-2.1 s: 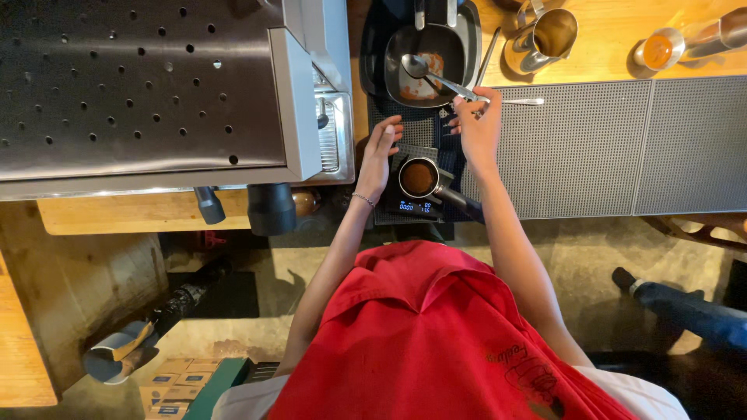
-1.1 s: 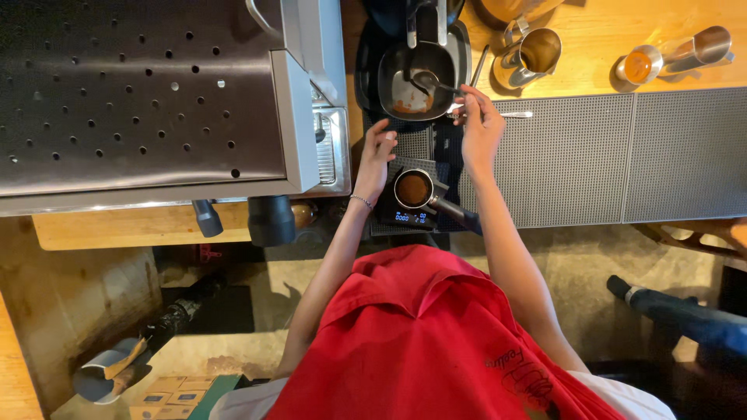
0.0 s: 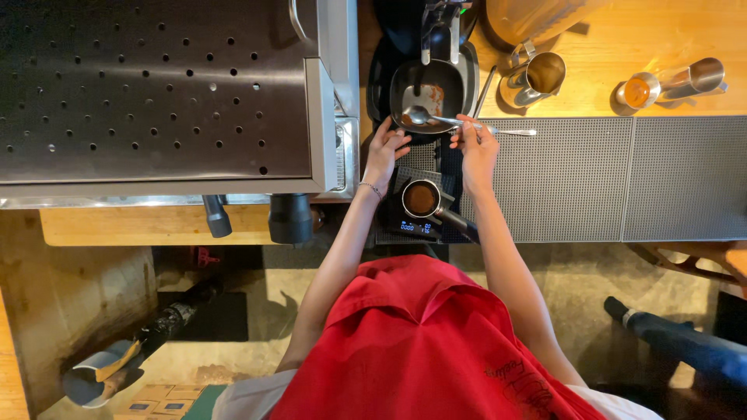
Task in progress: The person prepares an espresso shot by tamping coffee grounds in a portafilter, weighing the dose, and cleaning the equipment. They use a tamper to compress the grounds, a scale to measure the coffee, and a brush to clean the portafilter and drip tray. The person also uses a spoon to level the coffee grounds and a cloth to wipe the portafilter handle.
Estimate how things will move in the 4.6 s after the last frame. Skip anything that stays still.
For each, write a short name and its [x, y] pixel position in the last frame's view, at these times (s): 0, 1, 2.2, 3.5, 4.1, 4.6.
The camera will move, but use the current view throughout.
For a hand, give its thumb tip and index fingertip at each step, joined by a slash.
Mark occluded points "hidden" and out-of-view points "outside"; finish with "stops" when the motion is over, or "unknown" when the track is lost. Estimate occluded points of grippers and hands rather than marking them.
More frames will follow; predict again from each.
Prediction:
long metal spoon: [447, 120] [462, 158] [464, 97] [443, 123] [463, 147] [465, 176]
left hand: [400, 132]/[389, 118] [393, 154]/[392, 135] [404, 137]/[391, 117] [402, 136]/[391, 120] [400, 146]/[393, 124] [399, 150]/[394, 127]
right hand: [466, 124]/[459, 117] [504, 159]/[490, 153] [476, 114]/[474, 101] [471, 124]/[460, 119] [505, 148]/[490, 143] [505, 181]/[487, 178]

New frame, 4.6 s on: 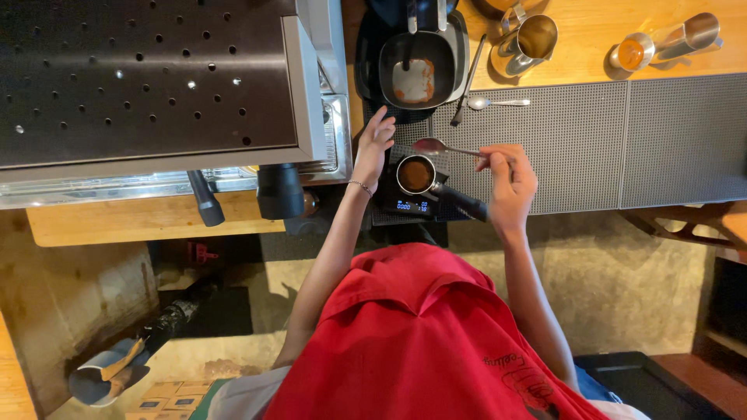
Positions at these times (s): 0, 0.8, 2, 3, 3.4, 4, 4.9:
long metal spoon: [458, 150] [446, 76] [439, 95] [444, 116] [455, 162] [448, 97] [433, 99]
left hand: [390, 130]/[384, 107] [393, 116]/[381, 100] [392, 112]/[380, 98] [387, 128]/[380, 107] [387, 131]/[383, 110] [384, 128]/[383, 107] [389, 118]/[381, 101]
right hand: [499, 152]/[480, 151] [466, 88]/[461, 76] [465, 91]/[453, 88] [480, 111]/[469, 108] [488, 157]/[474, 160] [476, 104]/[467, 97] [462, 96]/[452, 91]

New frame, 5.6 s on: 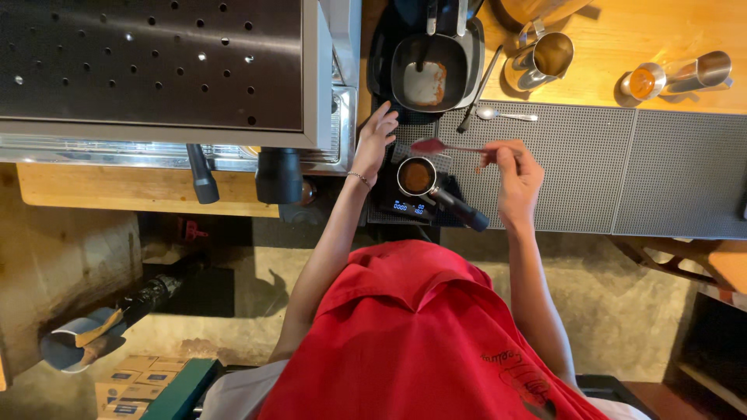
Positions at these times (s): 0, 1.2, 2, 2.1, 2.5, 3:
long metal spoon: [460, 148] [439, 91] stops
black-handled portafilter with coffee grounds: [434, 191] [434, 191] [432, 190] [431, 191] [429, 191] [345, 237]
left hand: [390, 124]/[388, 102] [389, 130]/[386, 109] [384, 159]/[380, 140] [381, 165]/[377, 147] [370, 182]/[367, 162] [297, 228]/[306, 237]
right hand: [501, 147]/[484, 146] [472, 152]/[480, 137] [435, 206]/[444, 205] [434, 208]/[442, 203] [429, 208]/[445, 202] [347, 255]/[354, 258]

